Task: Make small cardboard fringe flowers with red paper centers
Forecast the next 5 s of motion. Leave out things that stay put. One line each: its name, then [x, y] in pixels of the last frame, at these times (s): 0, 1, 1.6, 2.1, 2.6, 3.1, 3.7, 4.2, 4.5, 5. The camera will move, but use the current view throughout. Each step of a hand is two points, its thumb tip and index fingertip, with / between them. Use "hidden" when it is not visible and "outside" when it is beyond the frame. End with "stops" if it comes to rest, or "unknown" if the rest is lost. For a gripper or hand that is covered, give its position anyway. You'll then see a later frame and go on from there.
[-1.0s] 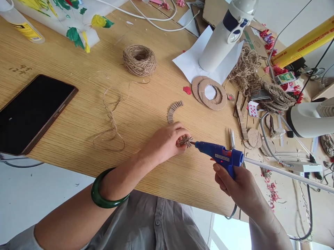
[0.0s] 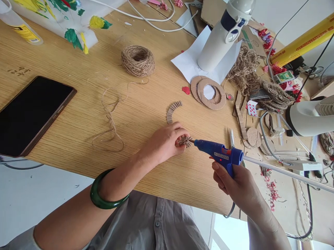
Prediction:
blue hot glue gun: [223, 154] [227, 155] [308, 175] [279, 165] [267, 148] stops
right hand: [211, 162]/[216, 175] [217, 163]/[217, 174] [301, 172]/[285, 172] [267, 161]/[261, 162] [250, 148]/[244, 144] [190, 91]/[185, 90] [191, 87]/[186, 92] [192, 87]/[187, 94] [192, 88]/[186, 94] [189, 93]/[184, 93]

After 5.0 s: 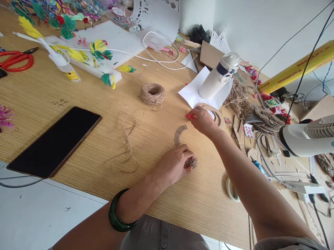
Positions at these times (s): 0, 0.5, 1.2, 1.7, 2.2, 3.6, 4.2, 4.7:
small red paper circle: [192, 116] [192, 116] [194, 111] [214, 145] [201, 164] [198, 165] stops
right hand: [193, 118]/[188, 118] [192, 117]/[188, 119] [194, 111]/[193, 114] [217, 145]/[213, 147] [205, 164]/[201, 163] [202, 164]/[199, 165] [197, 166]/[197, 166] [199, 166]/[199, 169]

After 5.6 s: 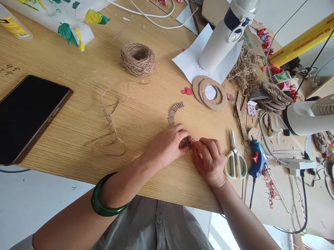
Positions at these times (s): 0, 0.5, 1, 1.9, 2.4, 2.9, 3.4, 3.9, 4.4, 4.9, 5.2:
left hand: [186, 145]/[191, 139] [186, 144]/[191, 139] [187, 144]/[191, 139] [187, 145]/[191, 139] [186, 144]/[192, 140] [187, 145]/[192, 140] [191, 137]/[193, 133] [209, 118]/[218, 108] [189, 168]/[199, 141] stops
right hand: [195, 145]/[193, 143] [193, 145]/[191, 142] [200, 148]/[192, 144] [200, 148]/[188, 142] [197, 148]/[185, 142] [204, 149]/[190, 142] [216, 143]/[206, 136] [218, 145]/[209, 138] stops

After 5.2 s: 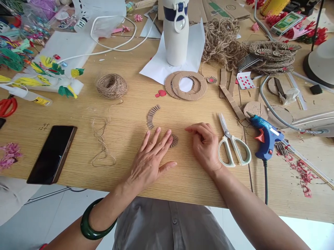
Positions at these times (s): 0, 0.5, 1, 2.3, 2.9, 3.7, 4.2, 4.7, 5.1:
left hand: [176, 163]/[176, 137] [172, 158]/[174, 135] [176, 161]/[174, 135] [168, 143]/[170, 143] [162, 136]/[168, 130] [159, 131]/[162, 133] [168, 140]/[176, 139] [150, 136]/[152, 146] [159, 141]/[163, 135]
right hand: [198, 134]/[185, 132] [191, 139]/[176, 139] [182, 142]/[169, 142] [188, 134]/[178, 130] [188, 132]/[181, 127] [186, 130]/[181, 127] [175, 137]/[173, 139] [197, 128]/[201, 142] [248, 128]/[248, 133]

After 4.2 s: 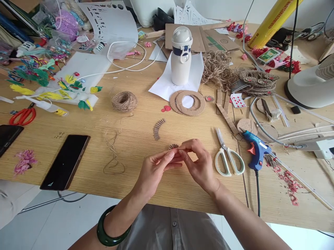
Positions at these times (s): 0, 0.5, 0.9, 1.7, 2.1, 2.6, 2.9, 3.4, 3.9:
cardboard fringe flower: [174, 148] [174, 148] [174, 148] [174, 151] [172, 152] [177, 152] [178, 149] [177, 144] [182, 144]
small red paper circle: [174, 150] [174, 150] [174, 150] [173, 151] [171, 152] [176, 152] [178, 149] [180, 146] [182, 144]
white-handled scissors: [225, 152] [225, 152] [225, 152] [223, 151] [225, 149] [198, 140] [193, 138] [196, 136] [197, 136]
left hand: [175, 152]/[181, 151] [158, 148]/[159, 156] [165, 152]/[168, 146] [172, 150]/[169, 151] [170, 150]/[167, 152] [177, 150]/[173, 150] [176, 144]/[179, 144] [179, 141]/[180, 142] [180, 139]/[185, 139]
right hand: [180, 150]/[179, 151] [198, 142]/[201, 154] [239, 142]/[240, 147] [228, 160]/[229, 156] [226, 159]/[228, 147] [184, 151]/[189, 140] [181, 146]/[186, 137] [184, 141]/[188, 133] [186, 141]/[190, 132]

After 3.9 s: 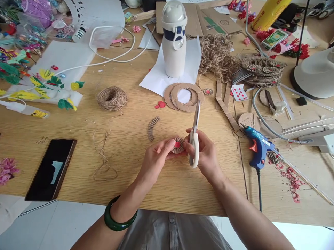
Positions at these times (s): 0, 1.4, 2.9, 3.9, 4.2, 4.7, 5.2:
cardboard fringe flower: [178, 145] [186, 139] [165, 153] [165, 163] [167, 164] stops
small red paper circle: [177, 145] [186, 139] hidden hidden hidden hidden hidden
white-handled scissors: [195, 136] [205, 132] [190, 177] [185, 191] [183, 191] [183, 189] [185, 189]
left hand: [175, 141]/[181, 139] [139, 137]/[148, 131] [168, 151]/[167, 150] [169, 157]/[166, 158] [169, 158]/[169, 159] [171, 159]/[169, 158] [172, 159]/[170, 158]
right hand: [181, 143]/[187, 132] [192, 135]/[198, 127] [177, 186]/[180, 171] [171, 202]/[178, 181] [171, 200]/[178, 181] [173, 198]/[179, 182] [174, 202]/[180, 181]

